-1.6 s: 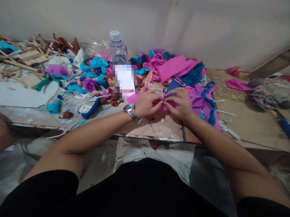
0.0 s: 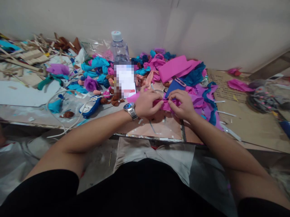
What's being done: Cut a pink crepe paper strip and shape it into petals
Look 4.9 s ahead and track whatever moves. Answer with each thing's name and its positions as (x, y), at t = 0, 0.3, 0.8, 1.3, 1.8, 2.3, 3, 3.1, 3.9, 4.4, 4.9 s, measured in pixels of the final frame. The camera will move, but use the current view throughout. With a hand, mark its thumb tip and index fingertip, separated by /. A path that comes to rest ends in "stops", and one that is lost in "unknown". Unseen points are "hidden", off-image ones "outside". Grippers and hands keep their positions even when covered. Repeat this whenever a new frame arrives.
left hand: (164, 102)/(162, 103) (164, 104)/(163, 105) (160, 105)/(158, 107) (158, 104)/(161, 107) (165, 103)/(162, 107) (161, 95)/(160, 97) (164, 104)/(163, 105) stops
right hand: (168, 102)/(170, 103) (165, 105)/(165, 104) (164, 105)/(163, 104) (165, 105)/(162, 105) (166, 103)/(166, 104) (173, 100)/(173, 101) (165, 103)/(165, 104) stops

